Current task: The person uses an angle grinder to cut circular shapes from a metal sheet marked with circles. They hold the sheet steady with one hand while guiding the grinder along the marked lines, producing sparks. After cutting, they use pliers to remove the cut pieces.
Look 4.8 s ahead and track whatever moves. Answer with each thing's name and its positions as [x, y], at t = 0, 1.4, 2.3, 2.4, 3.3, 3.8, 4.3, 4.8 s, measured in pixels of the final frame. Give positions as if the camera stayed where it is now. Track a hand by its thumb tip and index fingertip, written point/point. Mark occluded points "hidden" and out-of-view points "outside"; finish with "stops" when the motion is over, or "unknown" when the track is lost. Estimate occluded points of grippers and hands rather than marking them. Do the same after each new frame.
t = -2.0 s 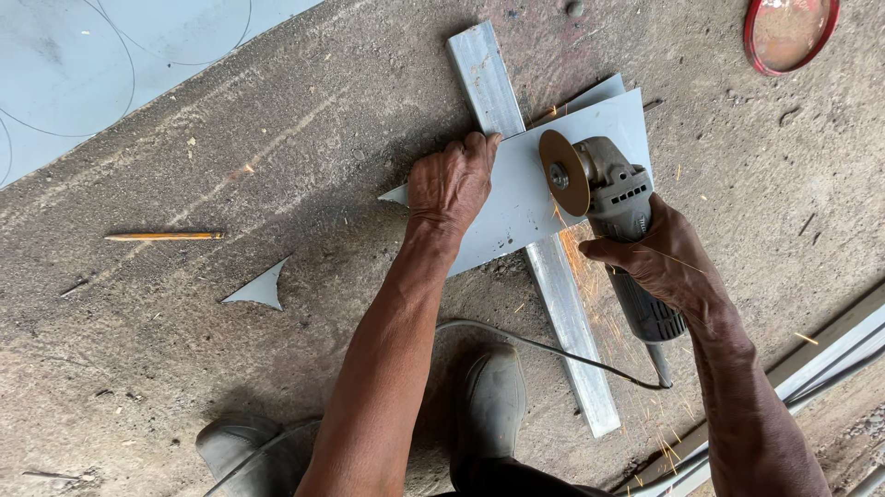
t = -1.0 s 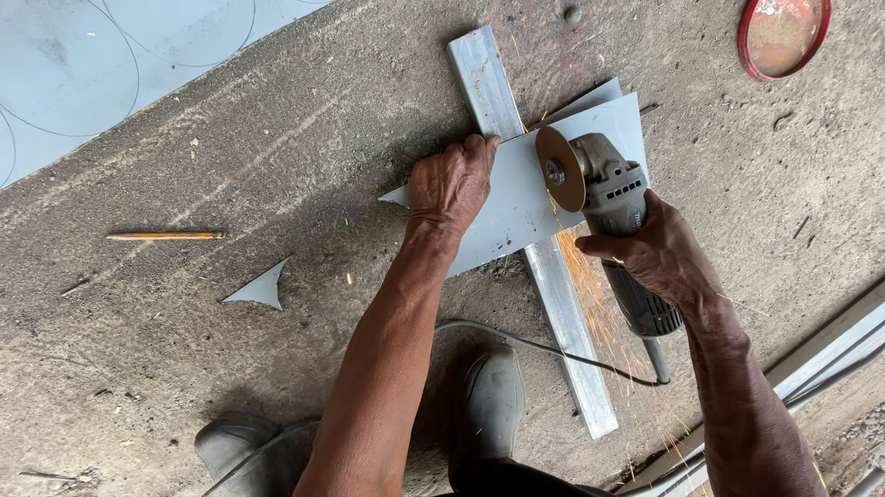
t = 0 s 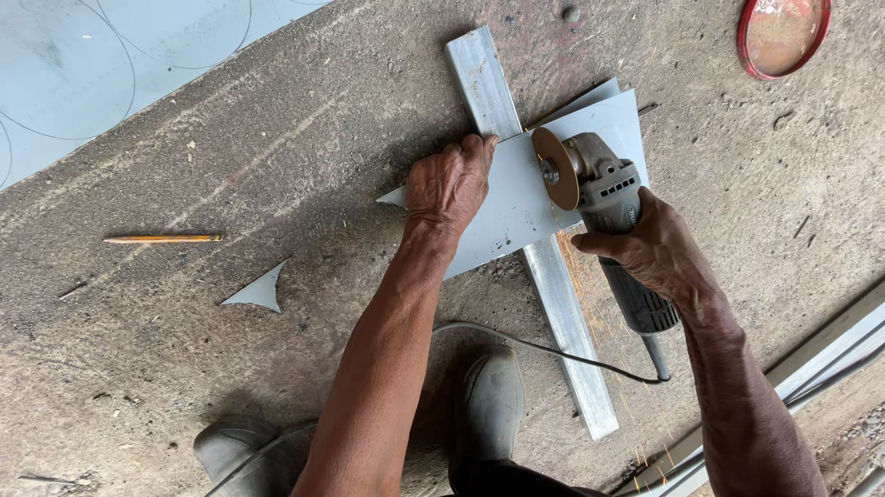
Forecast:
angle grinder: [614, 228] [615, 216] [677, 277] [672, 277] [654, 283] [670, 286] [679, 283] [671, 289]
gray metal sheet piece with a curved notch: [519, 192] [505, 199] [487, 190] [487, 190] [497, 209] [510, 209] stops
left hand: [494, 142]/[472, 159] [488, 146]/[469, 163] [498, 260]/[499, 268] [452, 221]/[437, 217] [447, 211]/[438, 209] [547, 263]/[537, 258] [620, 375]/[584, 356] [602, 371]/[584, 357]
right hand: [579, 247]/[607, 213] [580, 244]/[596, 215] [647, 283]/[669, 259] [641, 283]/[663, 258] [622, 292]/[641, 269] [651, 293]/[650, 264] [679, 286]/[658, 265] [677, 288]/[647, 272]

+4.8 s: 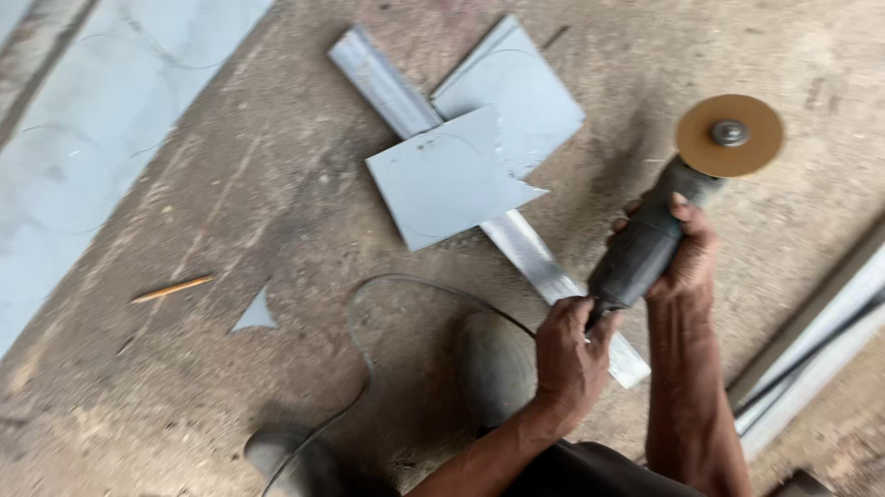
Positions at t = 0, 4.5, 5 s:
angle grinder: [671, 207] [726, 190] [726, 190]
right hand: [677, 204]/[646, 197] [468, 303]/[481, 214] [382, 351]/[402, 353]

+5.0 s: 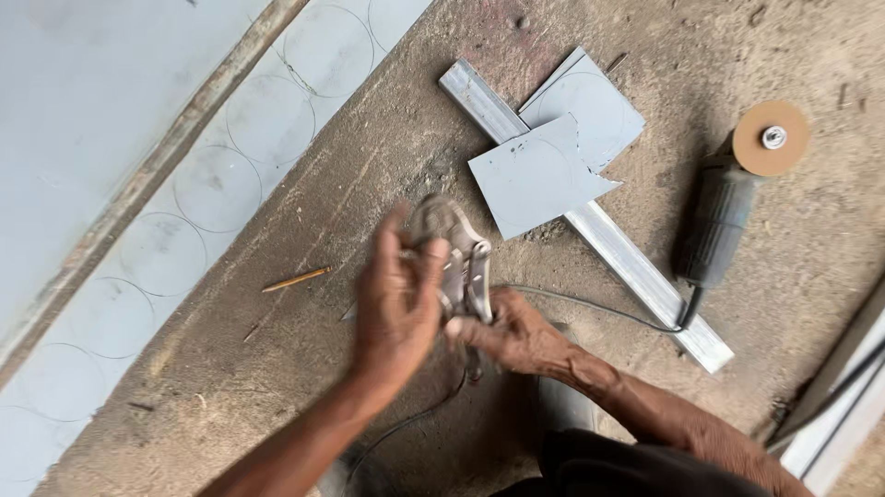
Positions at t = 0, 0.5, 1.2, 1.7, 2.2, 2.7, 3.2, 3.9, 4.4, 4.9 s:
angle grinder: [727, 196] [727, 196] [727, 196] [727, 196] [727, 196] [727, 196] [727, 196] [727, 196] [728, 200] [755, 219]
gray metal sheet piece with a curved notch: [534, 177] [534, 177] [534, 177] [542, 199] [548, 204] [548, 215] [551, 205] [536, 196] [551, 207] [555, 208]
locking pliers: [460, 273] [512, 301] [564, 291] [495, 333] [509, 312] [507, 306] [516, 285] [481, 271] stops
left hand: [436, 259]/[433, 234] [493, 304]/[498, 315] [470, 198]/[457, 211] [477, 219]/[472, 220] [487, 233]/[484, 234] [481, 242]/[472, 257] [505, 314]/[491, 307] [475, 303]/[449, 309] [486, 296]/[446, 268] [760, 352]/[693, 302]
right hand: [452, 332]/[464, 343] [518, 324]/[508, 332] [575, 312]/[524, 276] [488, 337]/[477, 339] [502, 300]/[500, 303] [494, 290]/[501, 298] [492, 285]/[503, 304] [572, 282]/[576, 264] [688, 235]/[720, 229] [733, 280]/[732, 259]

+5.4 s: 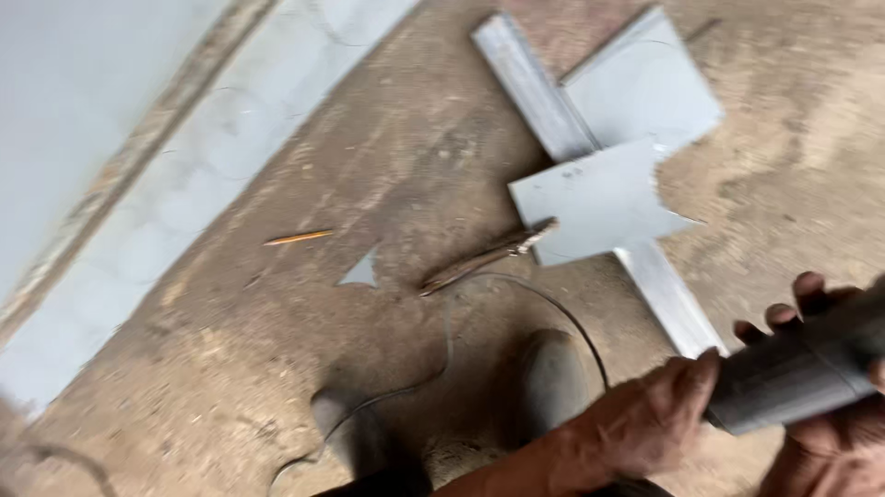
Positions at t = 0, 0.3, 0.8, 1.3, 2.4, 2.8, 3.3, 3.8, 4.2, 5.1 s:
angle grinder: [837, 356] outside [874, 352] [820, 302] [761, 275] [760, 274] [759, 278] [759, 277] [761, 280] [762, 288]
locking pliers: [489, 255] [489, 255] [505, 252] [524, 250] stops
left hand: [713, 420]/[722, 362] [716, 435]/[730, 374] [517, 286]/[481, 239] [504, 272]/[500, 248] [506, 268]/[483, 276] stops
right hand: [862, 381]/[836, 320] outside/[883, 337] [846, 363]/[837, 321] [762, 322]/[792, 292] [727, 300]/[761, 255] [722, 299]/[760, 250] [721, 305]/[760, 253] [719, 305]/[751, 265] [719, 307]/[749, 264] [729, 319]/[758, 263]

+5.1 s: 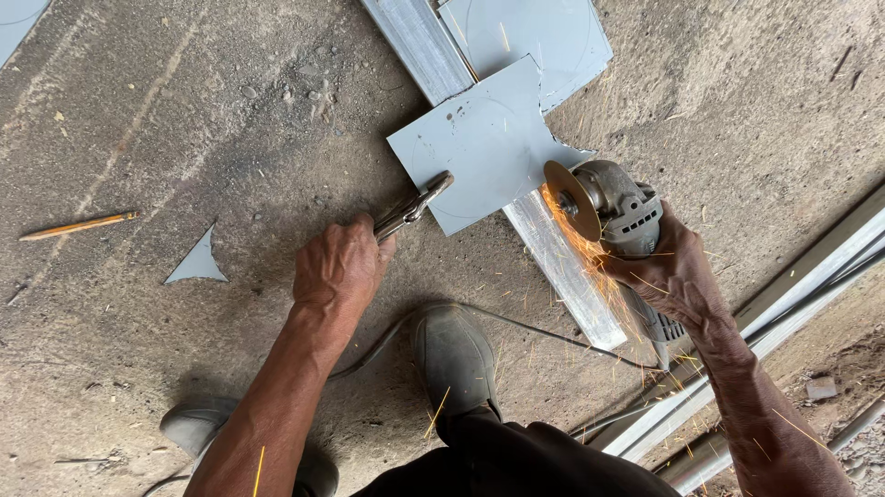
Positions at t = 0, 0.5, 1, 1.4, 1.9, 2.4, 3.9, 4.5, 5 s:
angle grinder: [631, 237] [632, 226] [632, 224] [631, 222] [632, 221] [630, 213] [629, 212] [627, 204] [627, 196]
right hand: [602, 268]/[627, 211] [599, 259]/[623, 209] [598, 259]/[625, 197] [599, 256]/[625, 205] [594, 255]/[620, 199] [596, 246]/[624, 203] [598, 251]/[622, 183] [593, 243]/[620, 179] [592, 228]/[619, 179]

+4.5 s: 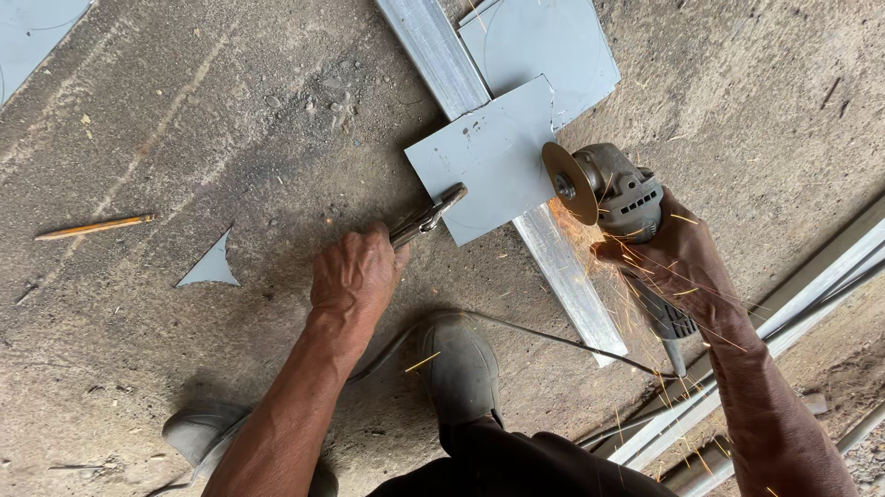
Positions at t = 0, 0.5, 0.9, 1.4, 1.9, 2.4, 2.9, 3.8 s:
right hand: [598, 257]/[624, 197] [597, 243]/[623, 197] [598, 249]/[625, 201] [596, 246]/[624, 198] [597, 246]/[624, 196] [594, 244]/[622, 189] stops

